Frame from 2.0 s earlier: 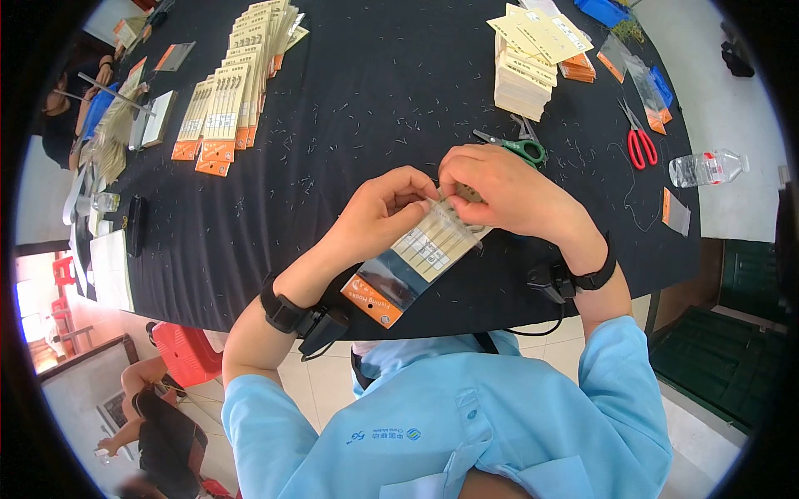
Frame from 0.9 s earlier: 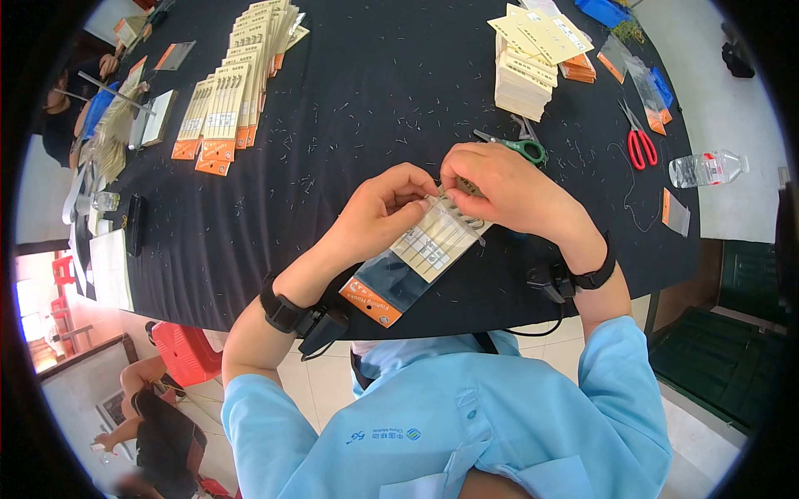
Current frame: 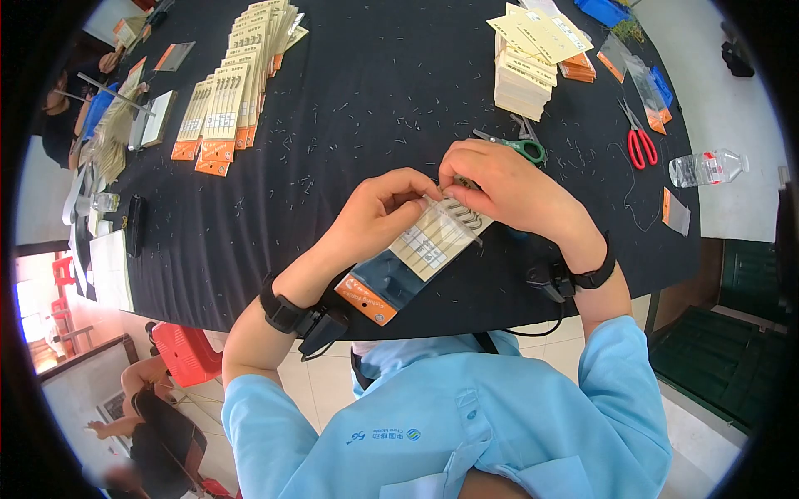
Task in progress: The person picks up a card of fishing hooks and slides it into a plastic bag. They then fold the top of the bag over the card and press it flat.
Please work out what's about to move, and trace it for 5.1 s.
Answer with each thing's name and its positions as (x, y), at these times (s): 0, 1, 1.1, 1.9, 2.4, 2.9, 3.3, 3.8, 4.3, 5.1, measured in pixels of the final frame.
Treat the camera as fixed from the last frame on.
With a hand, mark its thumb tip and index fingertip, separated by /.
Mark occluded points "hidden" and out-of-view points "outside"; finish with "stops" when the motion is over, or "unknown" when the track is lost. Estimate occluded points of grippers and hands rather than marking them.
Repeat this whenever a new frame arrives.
left hand: (422, 206)/(437, 201) (424, 204)/(439, 202) (427, 208)/(438, 204) (429, 207)/(427, 185) unknown

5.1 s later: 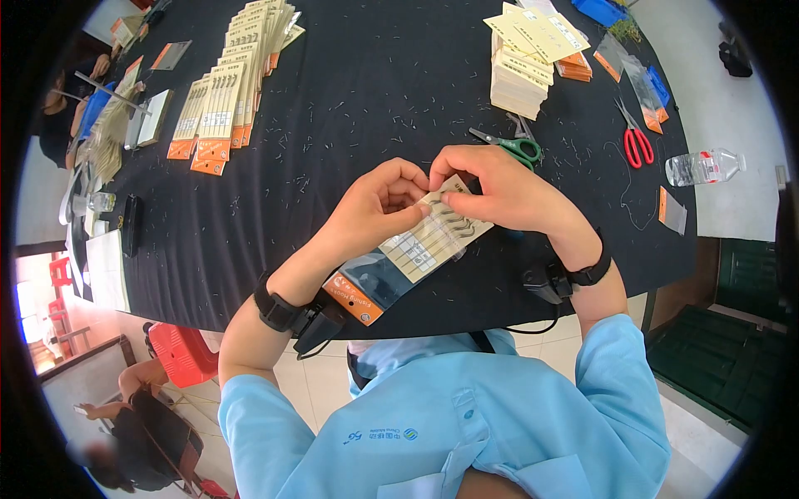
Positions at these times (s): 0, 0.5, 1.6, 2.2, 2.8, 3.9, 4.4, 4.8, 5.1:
cream card of fishing hooks: (436, 230) (436, 231) (435, 228) (433, 229) (432, 229) (422, 184) stops
clear plastic bag with orange header: (395, 263) (395, 263) (400, 256) (400, 257) (402, 254) (411, 231) (414, 234) (414, 234) (421, 229)
right hand: (450, 201)/(446, 188) (450, 201)/(444, 190) (450, 195)/(446, 184) (447, 195)/(443, 186) (442, 179)/(439, 175) (449, 155)/(458, 150) (447, 160)/(455, 155) (444, 164)/(451, 160) (447, 162)/(457, 154)

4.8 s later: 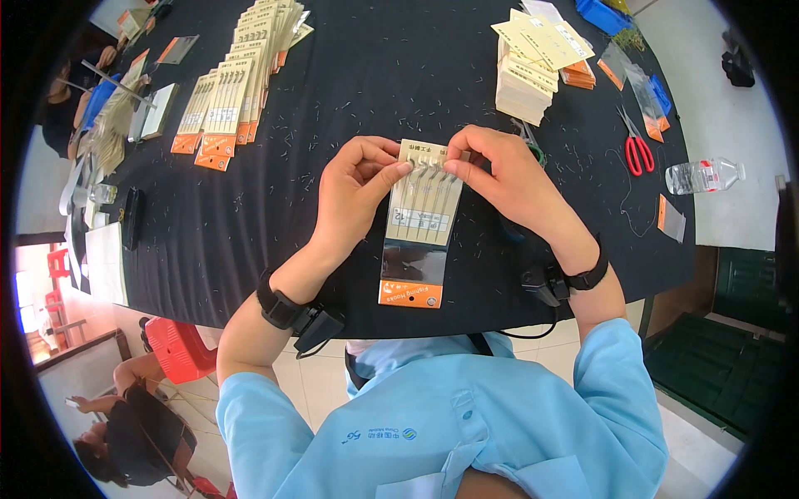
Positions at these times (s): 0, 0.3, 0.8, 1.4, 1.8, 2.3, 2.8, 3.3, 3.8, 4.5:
cream card of fishing hooks: (424, 192) (428, 190) (425, 196) (419, 212) (416, 216) (413, 227) (402, 238) (394, 246) (391, 246) (417, 217)
clear plastic bag with orange header: (418, 235) (426, 230) (420, 232) (414, 236) (412, 236) (412, 238) (399, 246) (392, 251) (389, 253) (415, 221)
left hand: (404, 167)/(396, 160) (405, 166)/(393, 159) (402, 163)/(393, 160) (401, 160)/(398, 140) (395, 154)/(393, 148) (391, 153)/(389, 149) (388, 153)/(388, 149) (388, 152)/(387, 149) (388, 152)/(386, 150) (392, 150)/(385, 139)
right hand: (450, 167)/(457, 163) (453, 165)/(463, 157) (451, 161)/(463, 154) (449, 164)/(457, 157) (445, 167)/(449, 160) (442, 164)/(446, 159) (439, 165)/(438, 158) (432, 180)/(420, 157) (429, 185)/(417, 157) (444, 157)/(437, 124)

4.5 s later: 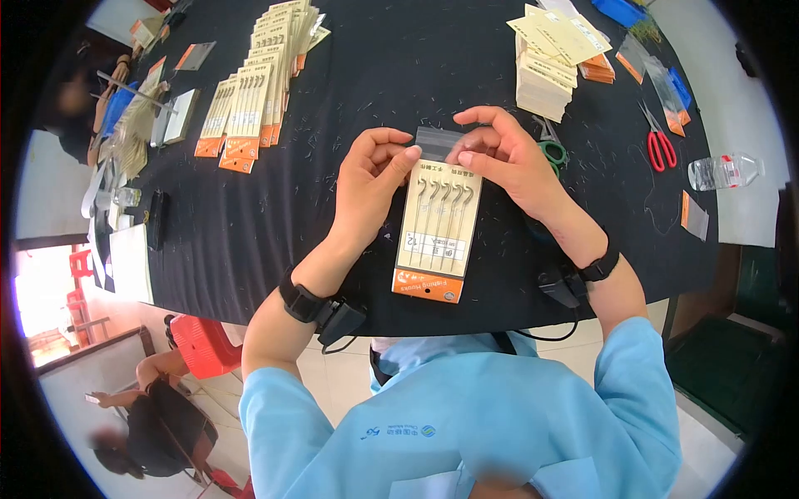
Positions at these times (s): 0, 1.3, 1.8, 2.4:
cream card of fishing hooks: (439, 217) (458, 192) (452, 184) (452, 185)
clear plastic bag with orange header: (438, 221) (458, 195) (452, 186) (452, 188)
left hand: (413, 151)/(406, 140) (437, 179)/(431, 128) (424, 159)/(418, 121) (411, 149)/(414, 125)
right hand: (465, 156)/(457, 124) (480, 130)/(485, 97) (483, 133)/(477, 113) (482, 132)/(472, 124)

